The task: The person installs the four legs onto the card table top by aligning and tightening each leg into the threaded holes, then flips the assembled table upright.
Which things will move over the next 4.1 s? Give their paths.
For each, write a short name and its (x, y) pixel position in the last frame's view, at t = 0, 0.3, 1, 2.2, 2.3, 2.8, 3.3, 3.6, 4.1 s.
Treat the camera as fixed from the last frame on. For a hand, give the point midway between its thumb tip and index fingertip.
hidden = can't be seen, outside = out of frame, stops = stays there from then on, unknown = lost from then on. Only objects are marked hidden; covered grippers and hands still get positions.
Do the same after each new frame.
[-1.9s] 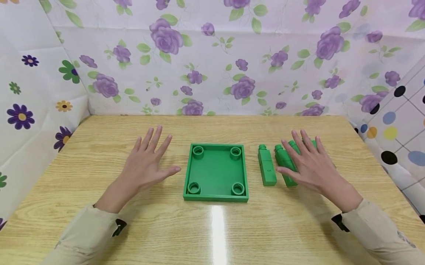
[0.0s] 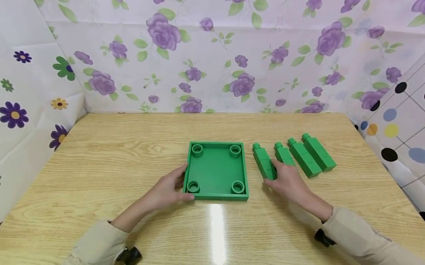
green plastic table leg: (264, 163) (261, 164) (256, 143) (221, 122) (215, 122) (202, 129) (197, 136) stops
right hand: (265, 168) (263, 170) (261, 148) (225, 107) (219, 107) (197, 115) (189, 125) (190, 124) (192, 124)

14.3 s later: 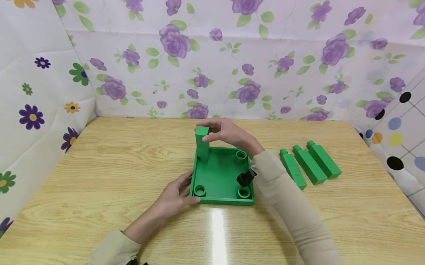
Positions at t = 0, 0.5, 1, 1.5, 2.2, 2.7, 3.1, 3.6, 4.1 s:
green plastic table leg: (293, 169) (293, 169) (293, 169) (293, 169) (293, 169) (293, 167) (291, 167) (286, 169) (282, 157)
right hand: (197, 132) (197, 133) (199, 132) (230, 138) (276, 160) (289, 171) (289, 173) (287, 177) (286, 166)

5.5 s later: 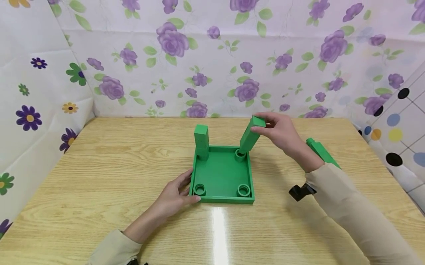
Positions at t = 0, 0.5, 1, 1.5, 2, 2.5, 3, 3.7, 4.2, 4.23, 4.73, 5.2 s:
green plastic table leg: (252, 135) (243, 140) stops
right hand: (249, 122) (238, 128) (242, 127) (240, 129) (238, 131) (237, 131) (239, 129) (238, 130) (239, 133) (239, 133) (240, 134) (238, 127)

